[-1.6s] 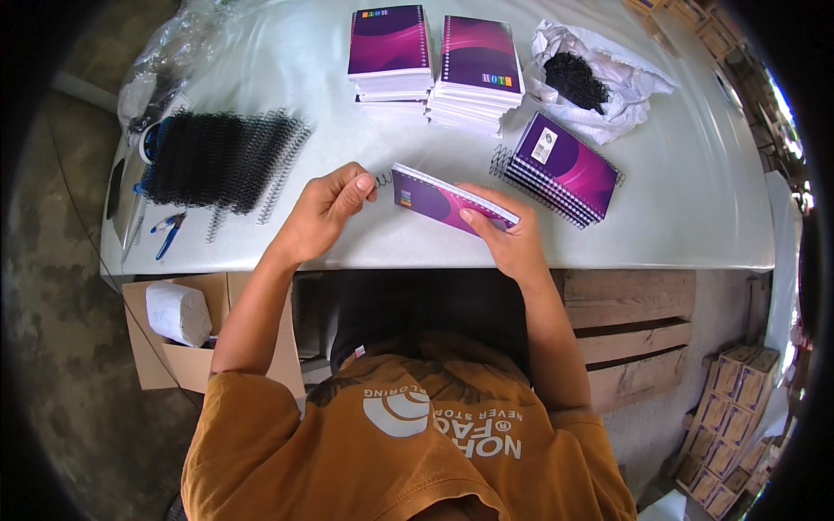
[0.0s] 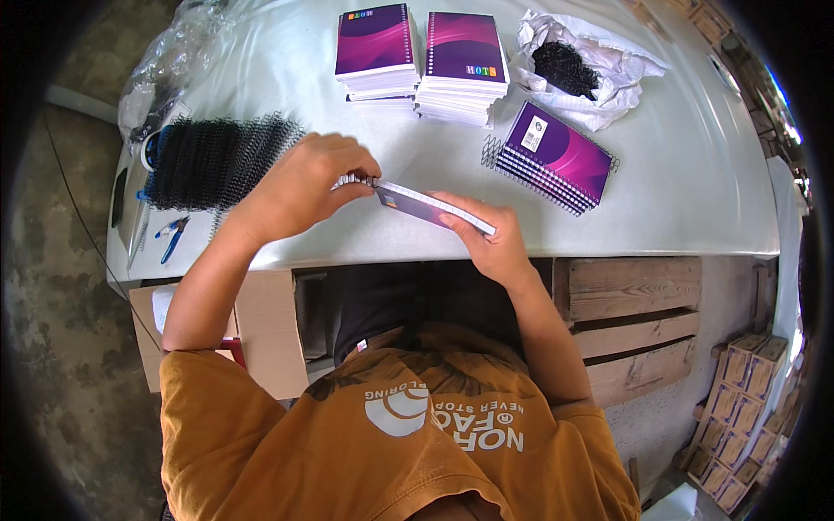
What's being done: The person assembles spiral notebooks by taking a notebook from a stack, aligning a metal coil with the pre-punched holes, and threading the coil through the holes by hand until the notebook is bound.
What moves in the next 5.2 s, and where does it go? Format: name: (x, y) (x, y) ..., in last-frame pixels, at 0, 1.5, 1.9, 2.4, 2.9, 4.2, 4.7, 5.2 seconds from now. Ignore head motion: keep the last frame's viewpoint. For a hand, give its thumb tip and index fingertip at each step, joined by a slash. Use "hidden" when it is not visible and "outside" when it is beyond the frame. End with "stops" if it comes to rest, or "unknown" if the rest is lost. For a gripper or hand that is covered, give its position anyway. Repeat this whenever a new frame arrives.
purple notebook: (427, 208) (405, 264) (395, 217) (447, 231) (596, 114) (567, 148) stops
purple notebook: (374, 39) (374, 39) (374, 39) (374, 39) (374, 39) (449, 199) (445, 188) (444, 187)
black spiral coil: (352, 180) hidden (383, 204) (344, 192) (617, 94) (583, 129) stops
black spiral coil: hidden hidden hidden hidden hidden hidden (337, 145) (374, 163)
left hand: (362, 198)/(370, 175) (433, 281)/(377, 189) (443, 303)/(437, 233) (436, 237)/(448, 216) (565, 146)/(572, 118) (353, 175)/(355, 152) (321, 144)/(325, 148) (372, 143)/(367, 180)
right hand: (444, 219)/(434, 196) (404, 258)/(406, 200) (408, 242)/(439, 165) (424, 229)/(453, 152) (643, 196)/(645, 172) (462, 209)/(454, 186) (462, 196)/(454, 169) (460, 199)/(453, 173)

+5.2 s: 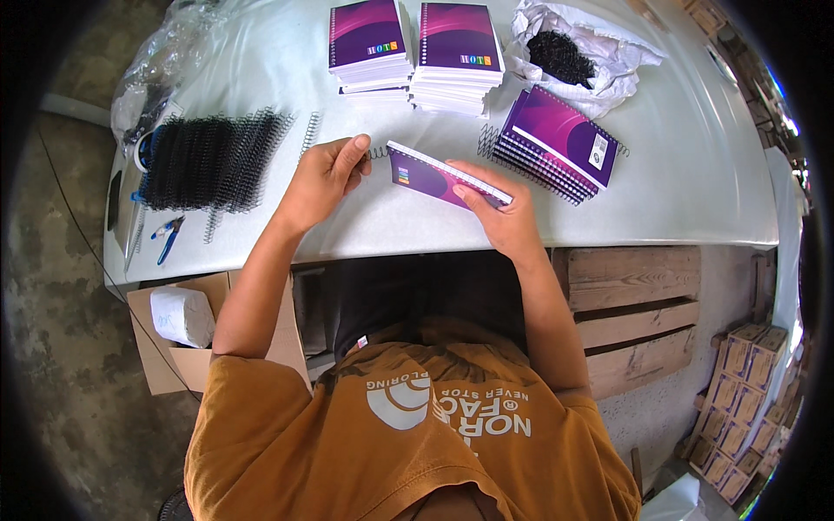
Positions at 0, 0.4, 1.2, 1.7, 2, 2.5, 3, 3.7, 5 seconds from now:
purple notebook: (440, 178) (439, 181) (420, 207) (400, 229) (406, 240) (402, 228) (397, 249) (376, 202) (530, 179)
black spiral coil: (369, 155) (332, 178) (368, 184) (312, 187) (312, 203) (349, 195) (355, 193) (364, 189) (528, 175)
left hand: (367, 135)/(362, 173) (366, 134)/(354, 175) (400, 217)/(367, 136) (392, 264)/(321, 187) (393, 291)/(353, 219) (421, 300)/(381, 218) (425, 281)/(369, 196) (429, 292)/(412, 219) (487, 170)/(503, 133)
right hand: (457, 190)/(449, 164) (457, 190)/(449, 163) (430, 217)/(421, 192) (413, 235)/(401, 212) (413, 236)/(395, 214) (409, 237)/(396, 204) (389, 242)/(382, 190) (395, 227)/(387, 194) (552, 201)/(574, 180)

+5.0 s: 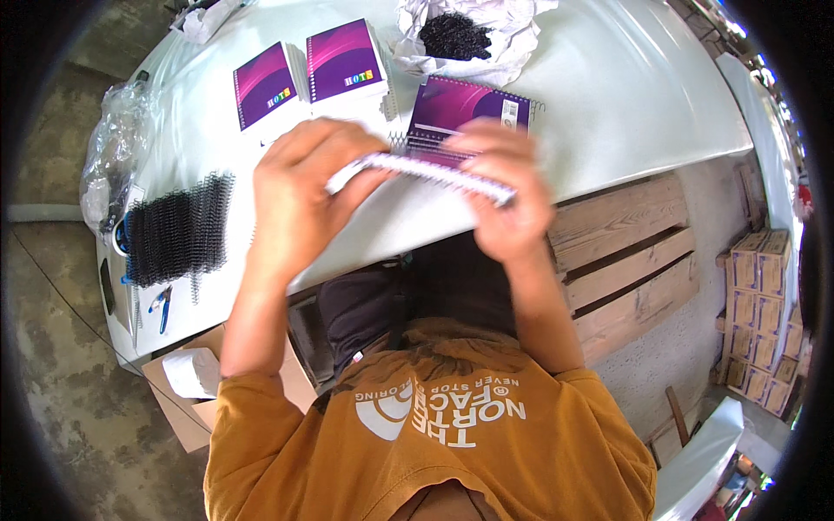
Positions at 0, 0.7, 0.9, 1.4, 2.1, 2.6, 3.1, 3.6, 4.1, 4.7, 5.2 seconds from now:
purple notebook: (424, 173) (467, 116) (469, 109) (486, 88) (478, 108) stops
purple notebook: (344, 60) (344, 60) (344, 60) (344, 60) (337, 46) (339, 43) (338, 44) (404, 208) (388, 192) (377, 188) (375, 195)
black spiral coil: (424, 169) (461, 143) (462, 137) (478, 111) (465, 133) stops
black spiral coil: (268, 200) (268, 200) (268, 200) (268, 200) (268, 200) (268, 200) (268, 200) (268, 200) (268, 200) (314, 183) (283, 209)
stack of spiral-bound purple notebooks: (459, 135) (463, 137) (465, 133) (481, 111) (472, 131) stops
left hand: (384, 179)/(382, 143) (411, 110)/(400, 106) (420, 103)/(414, 98) (426, 71)/(433, 96) (346, 85)/(345, 68) (343, 80)/(344, 52) (341, 87)/(336, 61) (324, 190)/(331, 169) (351, 208)/(337, 171) (309, 179)/(315, 202) (306, 159)/(302, 202)
right hand: (454, 185)/(463, 159) (512, 129)/(529, 116) (512, 118)/(521, 107) (529, 95)/(532, 88) (480, 169)/(536, 138) (427, 187)/(421, 157) (404, 196)/(392, 172) (426, 167)/(383, 170) (400, 195)/(395, 168) (396, 194)/(383, 171) (397, 200)/(382, 179)

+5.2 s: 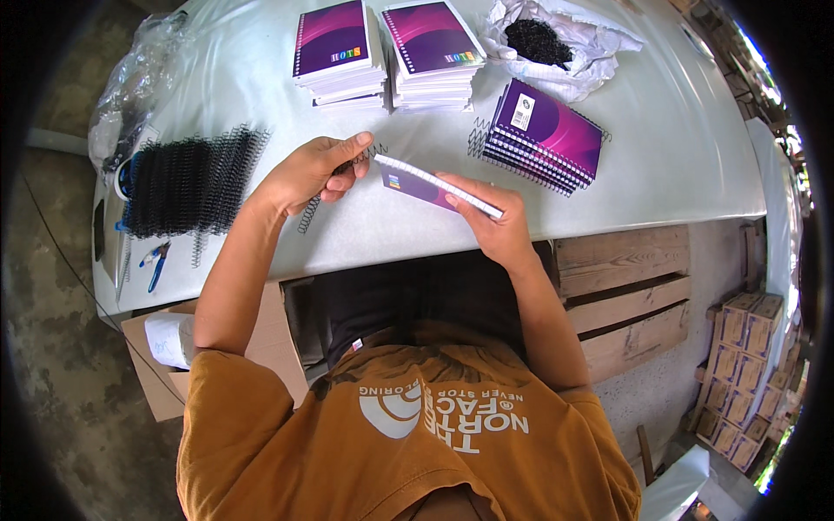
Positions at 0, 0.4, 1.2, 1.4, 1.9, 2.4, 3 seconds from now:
purple notebook: (433, 188) (432, 185) (390, 236) (395, 246) (402, 251) (414, 245) (435, 227)
black spiral coil: (332, 180) (333, 176) (281, 196) (303, 209) (352, 225) (334, 204) (333, 188)
left hand: (368, 131)/(350, 176) (369, 139)/(356, 169) (375, 250)/(298, 181) (383, 270)/(303, 198) (412, 324)/(394, 248) (426, 301)/(401, 226) (428, 242)/(441, 224)
right hand: (453, 198)/(443, 172) (453, 199)/(442, 173) (412, 242)/(394, 218) (412, 248)/(392, 232) (412, 253)/(400, 212) (400, 247)/(393, 195) (405, 230)/(428, 169)

